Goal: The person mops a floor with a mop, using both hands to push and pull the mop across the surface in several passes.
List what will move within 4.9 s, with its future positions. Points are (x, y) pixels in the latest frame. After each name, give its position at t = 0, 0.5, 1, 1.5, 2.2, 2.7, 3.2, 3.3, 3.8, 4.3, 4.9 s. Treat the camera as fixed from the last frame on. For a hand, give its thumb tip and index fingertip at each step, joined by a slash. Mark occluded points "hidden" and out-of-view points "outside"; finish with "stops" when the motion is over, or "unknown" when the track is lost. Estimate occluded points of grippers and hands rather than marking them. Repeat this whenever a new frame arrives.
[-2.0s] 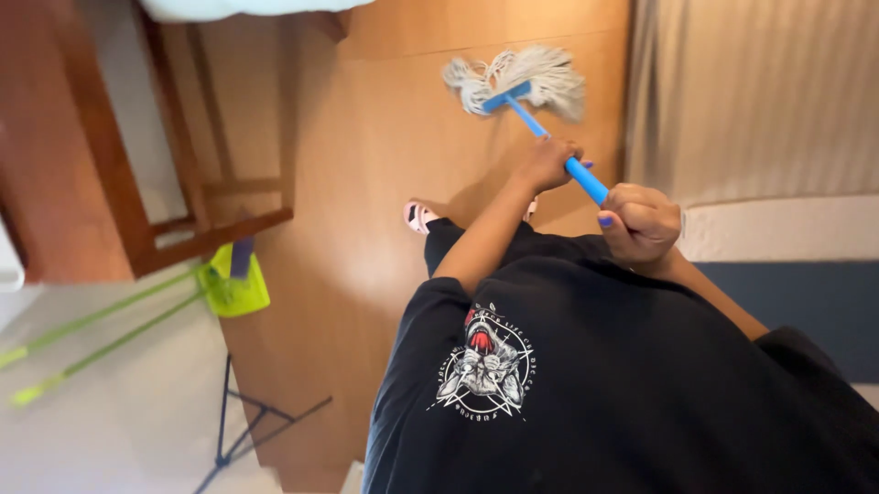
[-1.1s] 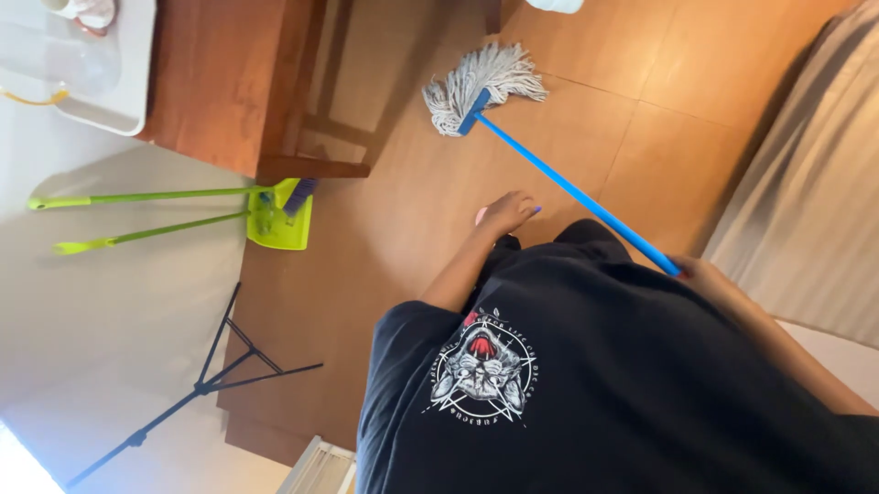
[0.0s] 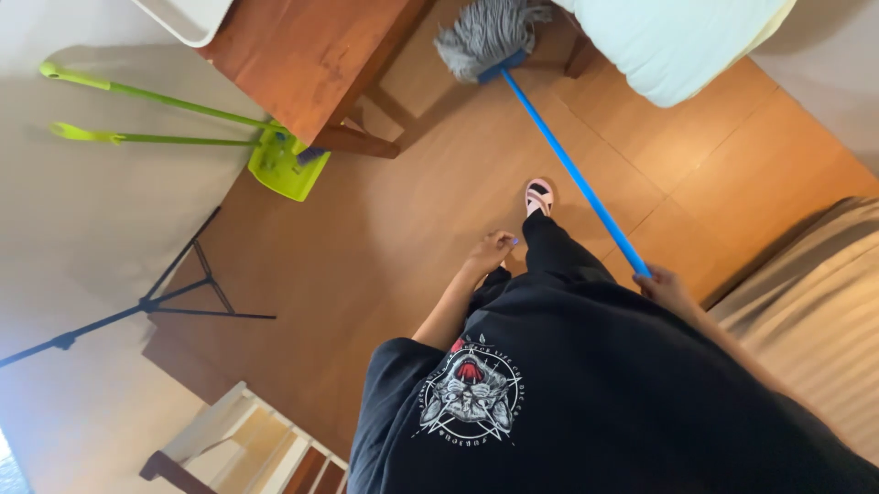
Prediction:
string mop with blue handle: (538, 121) (510, 47) (458, 108) (445, 179) (497, 237) (529, 236) (670, 225) (723, 226) (834, 192) (615, 195) (482, 181)
left hand: (515, 240)/(512, 237) (498, 230)/(495, 228) (513, 231)/(508, 227) (527, 262)/(519, 252) (554, 351)/(526, 344) (600, 355)/(567, 341) (795, 371)/(771, 355) (809, 368)/(775, 349) (807, 283)/(783, 281) (737, 291)/(715, 297) (591, 299)/(577, 290)
right hand: (633, 270)/(630, 269) (565, 136)/(567, 137) (567, 213)/(560, 190) (525, 295)/(507, 275) (500, 272)/(491, 252) (517, 268)/(517, 260) (635, 262)/(638, 254) (668, 262)/(672, 254) (737, 213)/(741, 210) (590, 221)/(589, 216) (512, 229)/(510, 220)

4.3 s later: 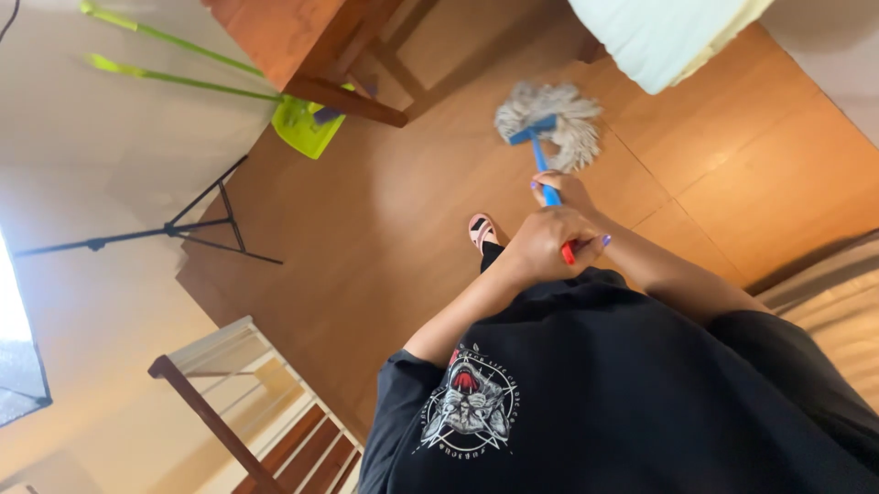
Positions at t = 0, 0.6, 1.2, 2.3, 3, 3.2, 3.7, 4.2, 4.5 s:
string mop with blue handle: (538, 154) (418, 128) (369, 92) outside (299, 168) (261, 218) (277, 234) (284, 217) (293, 215)
left hand: (606, 247)/(587, 251) (482, 243)/(470, 234) (436, 147)/(425, 114) outside (378, 155)/(375, 163) (342, 194)/(341, 208) (350, 215)/(335, 207) outside outside/(16, 478)
right hand: (536, 187)/(538, 183) (457, 185)/(458, 176) (376, 149)/(370, 132) (358, 19)/(376, 6) (308, 182)/(320, 165) (318, 236)/(323, 223) (393, 205)/(387, 206) (333, 208)/(334, 204) (355, 202)/(356, 201)

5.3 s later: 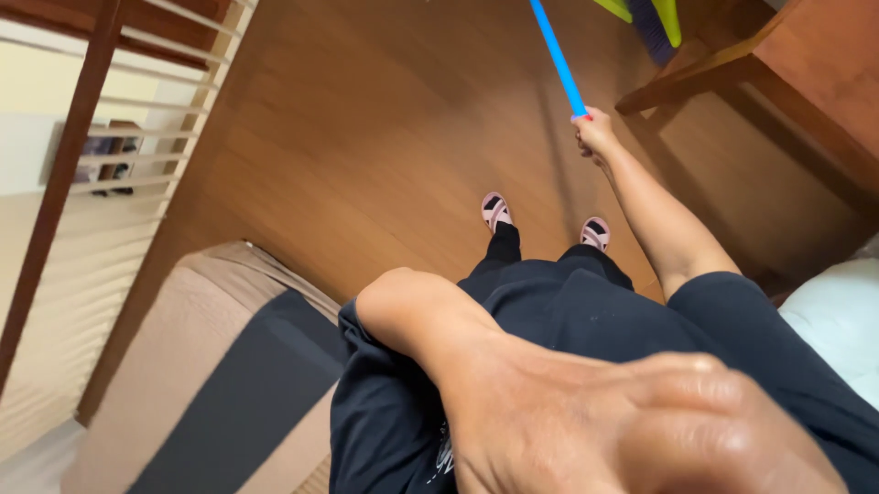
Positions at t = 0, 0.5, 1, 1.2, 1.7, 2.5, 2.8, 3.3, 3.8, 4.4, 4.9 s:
string mop with blue handle: (552, 48) (584, 94) (585, 127) (542, 86) (541, 149) (347, 75) (304, 141) (379, 189) (521, 113) (510, 200) (498, 292)
left hand: outside (726, 302)/(780, 299) (594, 258)/(599, 255) (604, 242)/(608, 238) (562, 250)/(566, 249) (468, 229)/(475, 226) (435, 200)/(428, 192) (502, 196)/(460, 182) (630, 213)/(606, 188) (615, 259)/(597, 254) (590, 302)/(586, 298)
right hand: (574, 122)/(576, 124) (692, 248)/(690, 251) (725, 246)/(719, 237) (638, 191)/(634, 180) (701, 265)/(690, 239) (412, 134)/(406, 124) (423, 180)/(411, 166) (514, 222)/(499, 208) (636, 259)/(624, 229) (635, 306)/(618, 286) (608, 317)/(585, 308)

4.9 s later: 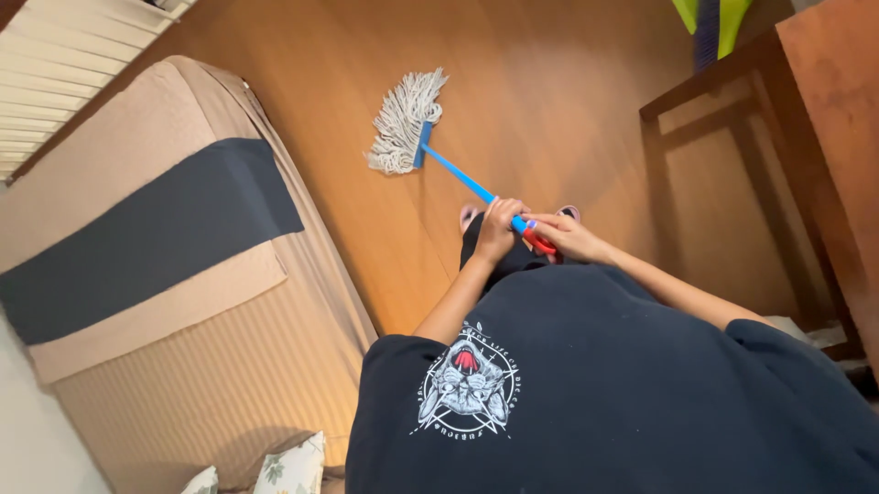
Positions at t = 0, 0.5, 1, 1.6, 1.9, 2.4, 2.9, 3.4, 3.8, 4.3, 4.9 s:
string mop with blue handle: (449, 167) (419, 189) (392, 259) (352, 306) (358, 351) (406, 224) (501, 186) (358, 314) (351, 315) (457, 247) (364, 306)
left hand: (527, 217)/(524, 213) (514, 246)/(493, 248) (434, 354)/(417, 360) (386, 397)/(375, 408) (422, 360)/(405, 372) (486, 344)/(465, 341) (476, 313)/(467, 316) (384, 363)/(383, 376) (425, 387)/(414, 389) (464, 377)/(453, 374) (397, 387)/(395, 396)
right hand: (535, 232)/(519, 222) (521, 239)/(512, 209) (420, 298)/(415, 286) (395, 320)/(395, 316) (411, 354)/(405, 349) (459, 268)/(450, 263) (500, 234)/(506, 223) (403, 318)/(400, 316) (406, 330)/(403, 325) (473, 282)/(472, 271) (409, 318)/(404, 310)

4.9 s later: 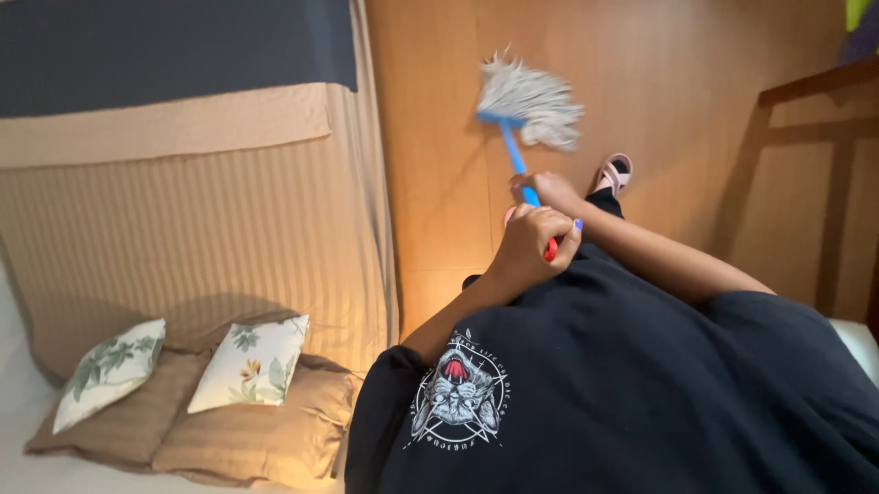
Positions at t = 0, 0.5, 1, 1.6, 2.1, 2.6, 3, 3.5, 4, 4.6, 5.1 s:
string mop with blue handle: (512, 147) (462, 152) outside outside outside outside outside outside (444, 63) outside outside
left hand: (581, 230)/(566, 243) (602, 206)/(591, 208) (735, 187)/(715, 184) (740, 102)/(726, 105) (725, 97)/(706, 102) (713, 36)/outside outside outside (491, 13)/(485, 22) outside outside
right hand: (522, 194)/(517, 184) (502, 192)/(498, 186) (663, 115)/(665, 103) (670, 79)/(673, 62) (611, 95)/(603, 77) outside outside outside outside outside outside

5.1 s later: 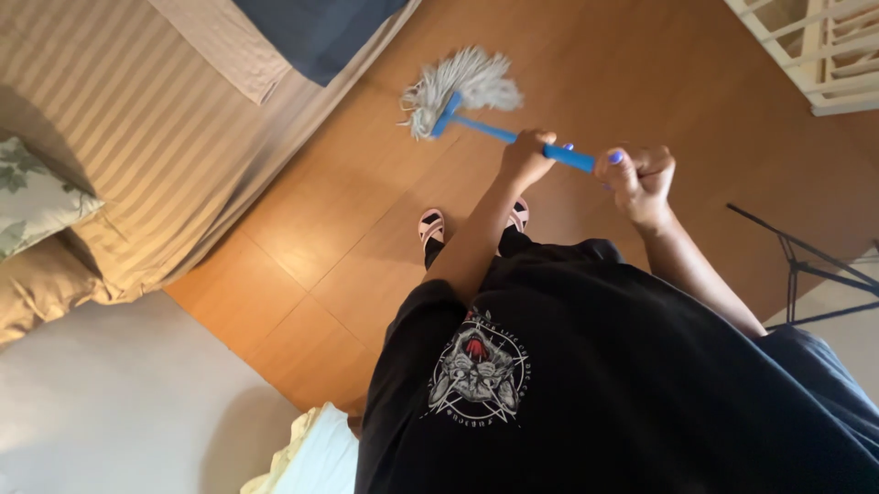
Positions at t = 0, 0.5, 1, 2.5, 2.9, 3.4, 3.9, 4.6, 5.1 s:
string mop with blue handle: (475, 125) (382, 244) (476, 139) (420, 140) (525, 72) (504, 123) (542, 99) (671, 141) (499, 164)
left hand: (571, 149)/(546, 154) (470, 211)/(454, 220) (556, 144)/(536, 153) (502, 140)/(485, 146) (572, 158)/(566, 154) (546, 255)/(527, 249) (573, 246)/(551, 242) (606, 258)/(591, 248) (496, 297)/(483, 301)
right hand: (605, 153)/(613, 186) (489, 200)/(505, 222) (574, 173)/(601, 198) (514, 166)/(535, 187) (568, 168)/(578, 183) (490, 174)/(488, 188) (518, 154)/(520, 159) (602, 179)/(602, 181) (487, 206)/(487, 206)

